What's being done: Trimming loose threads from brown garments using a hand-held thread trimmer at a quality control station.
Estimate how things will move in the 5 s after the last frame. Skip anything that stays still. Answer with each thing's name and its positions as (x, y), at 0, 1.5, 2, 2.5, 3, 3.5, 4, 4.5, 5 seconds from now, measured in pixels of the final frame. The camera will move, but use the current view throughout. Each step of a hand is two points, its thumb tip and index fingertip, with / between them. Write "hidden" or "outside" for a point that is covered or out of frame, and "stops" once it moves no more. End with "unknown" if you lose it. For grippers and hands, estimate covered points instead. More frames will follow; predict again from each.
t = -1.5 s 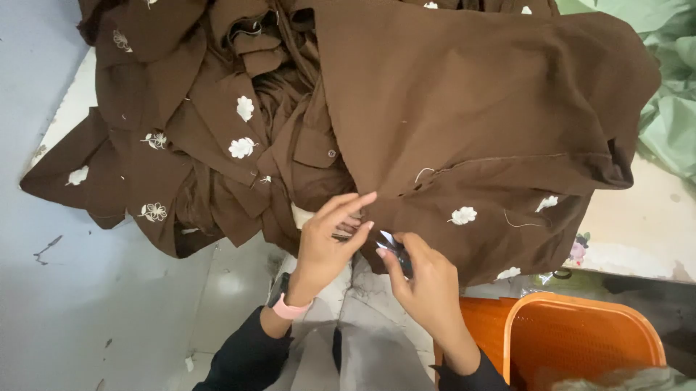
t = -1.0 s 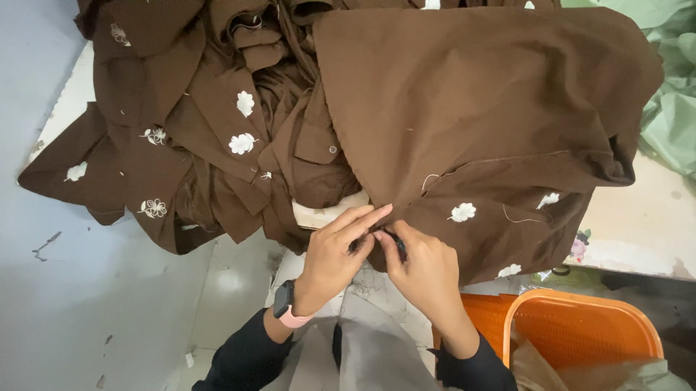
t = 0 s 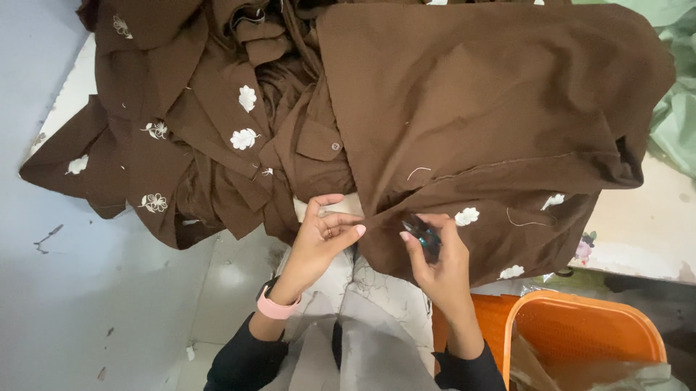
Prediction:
black and teal thread snips: (422, 236) (419, 194) (427, 231) (413, 200) (405, 203) (399, 205) (390, 202) (438, 203) (447, 212)
brown garment with white embroidered flowers: (492, 139) (485, 150) (486, 152) (487, 149) stops
left hand: (359, 231)/(341, 198) (351, 222)/(352, 184) (375, 203)/(334, 171) (376, 196)/(334, 167) (378, 203)/(339, 164) (360, 204)/(332, 167) (360, 205)/(336, 170) (407, 221)/(411, 190) (383, 196)/(355, 173)
right hand: (404, 235)/(421, 222) (415, 193)/(409, 183) (396, 234)/(403, 213) (396, 207)/(403, 193) (391, 208)/(394, 203) (382, 209)/(385, 202) (374, 204)/(376, 200) (450, 191)/(443, 178) (448, 212)/(450, 193)

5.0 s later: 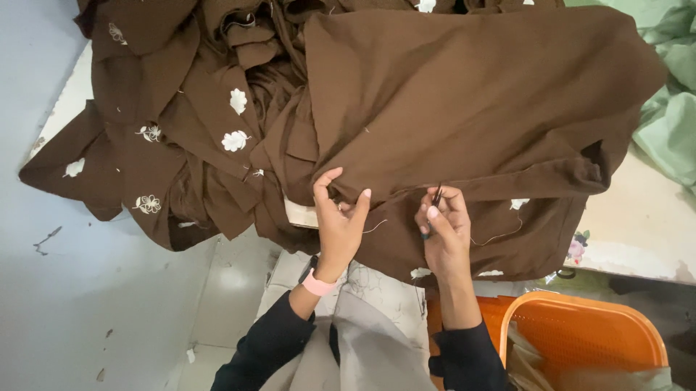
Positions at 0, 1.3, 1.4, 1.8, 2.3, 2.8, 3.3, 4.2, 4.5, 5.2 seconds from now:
black and teal thread snips: (432, 209) (418, 227) (414, 227) (408, 230) (397, 228) (416, 245) (402, 270) (480, 250) (516, 237) (654, 126)
brown garment with white embroidered flowers: (470, 141) (461, 148) (461, 150) (461, 149) (459, 148) (455, 145) (457, 146) (459, 152) (455, 154) (469, 147)
left hand: (368, 193)/(340, 171) (357, 211)/(355, 184) (360, 213)/(356, 184) (358, 215)/(354, 186) (357, 218)/(350, 189) (362, 218)/(337, 174) (358, 239)/(337, 191) (308, 228)/(294, 197) (280, 220)/(266, 203) (320, 56)/(316, 33)
right hand: (432, 208)/(435, 189) (405, 234)/(412, 219) (400, 231)/(405, 217) (393, 230)/(398, 223) (386, 227)/(388, 220) (386, 240)/(397, 223) (383, 254)/(381, 248) (465, 223)/(469, 220) (487, 206)/(512, 197) (649, 136)/(650, 119)

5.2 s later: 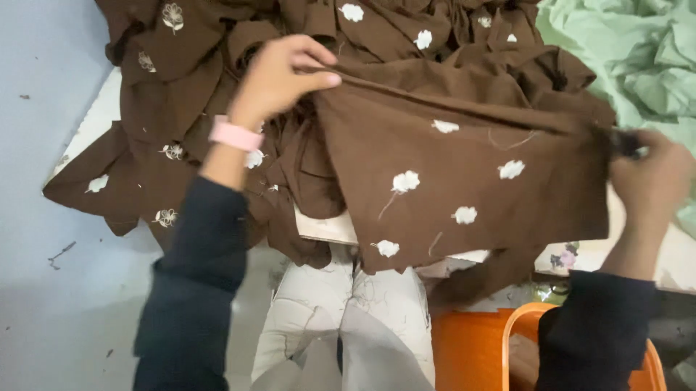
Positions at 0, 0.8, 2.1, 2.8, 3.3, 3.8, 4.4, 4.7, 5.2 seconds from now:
black and teal thread snips: (628, 144) (462, 122) (425, 218) (422, 222) (413, 221) (409, 226) (405, 230) (444, 242) (415, 266)
left hand: (338, 83)/(334, 64) (379, 177)/(373, 169) (402, 230)/(358, 221) (400, 234)/(360, 224) (400, 233)/(364, 231) (399, 236)/(368, 240) (397, 241)/(368, 244) (399, 243)/(367, 253) (403, 245)/(366, 252)
right hand: (624, 153)/(624, 139) (428, 113)/(428, 114) (426, 221)/(427, 212) (433, 220)/(429, 219) (434, 228)/(425, 224) (423, 231)/(419, 223) (427, 240)/(411, 233) (430, 229)/(426, 232) (413, 240)/(406, 231)

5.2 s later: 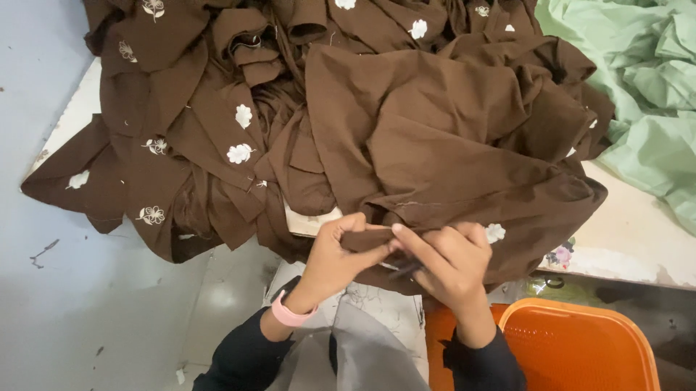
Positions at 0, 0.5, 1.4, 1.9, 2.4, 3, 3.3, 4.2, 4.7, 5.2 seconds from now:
black and teal thread snips: (407, 267) (417, 275) (400, 269) (457, 277) (397, 234) (413, 244) (478, 228) (442, 263) (399, 231) (387, 237)
left hand: (394, 246)/(355, 254) (389, 238)/(352, 242) (388, 238)/(356, 244) (388, 242)/(356, 236) (387, 242)/(355, 239) (387, 247)/(363, 246) (368, 242)/(342, 253) (373, 246)/(334, 249) (375, 252)/(332, 248) (382, 253)/(340, 253)
right hand: (405, 240)/(398, 231) (409, 244)/(405, 237) (404, 259)/(396, 236) (429, 252)/(426, 248) (410, 237)/(409, 232) (395, 243)/(405, 224) (450, 209)/(451, 212) (411, 245)/(407, 245) (403, 232)/(400, 222) (400, 234)/(390, 232)

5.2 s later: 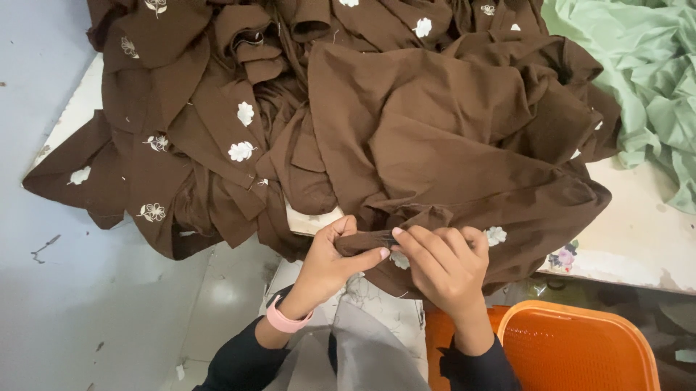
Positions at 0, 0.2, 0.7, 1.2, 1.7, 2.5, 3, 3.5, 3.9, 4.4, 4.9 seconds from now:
black and teal thread snips: (391, 238) (391, 239) (461, 232) (436, 230) (407, 239) (479, 282) (441, 252) (496, 277) (420, 275) (513, 257) (444, 251)
left hand: (386, 254)/(344, 253) (383, 251)/(342, 250) (382, 254)/(357, 258) (385, 249)/(351, 246) (391, 257)/(359, 253) (387, 243)/(347, 243) (396, 255)/(370, 257) (391, 254)/(365, 251) (406, 254)/(379, 256) (385, 258)/(360, 251) (395, 261)/(369, 256)
right hand: (405, 236)/(395, 233) (413, 240)/(395, 237) (432, 220)/(437, 220) (427, 234)/(437, 219) (411, 239)/(410, 231) (451, 279)/(445, 278) (421, 227)/(413, 234) (463, 268)/(456, 260) (415, 236)/(411, 240) (502, 225)/(498, 230) (408, 237)/(408, 236)

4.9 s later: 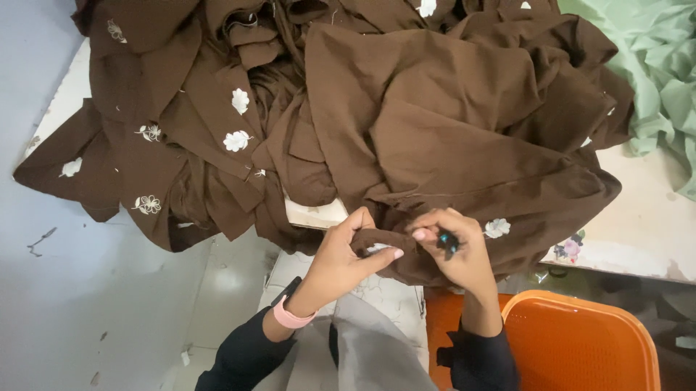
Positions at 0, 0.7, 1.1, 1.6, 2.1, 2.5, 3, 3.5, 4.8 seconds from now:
black and teal thread snips: (447, 242) (413, 279) (451, 267) (401, 233) (429, 236) (442, 216) (447, 284) (434, 264) (393, 256)
left hand: (396, 252)/(369, 247) (399, 240)/(370, 242) (389, 235)/(351, 231) (393, 241)/(364, 235) (404, 246)/(369, 238) (370, 223)/(366, 230) (338, 220)/(340, 229) (353, 225)/(341, 242) (358, 242)/(364, 214)
right hand: (409, 227)/(409, 227) (411, 235)/(397, 236) (411, 260)/(431, 239) (415, 232)/(412, 231) (409, 234)/(432, 204) (424, 198)/(428, 187) (410, 270)/(405, 275) (399, 244)/(393, 245) (395, 254)/(396, 251)

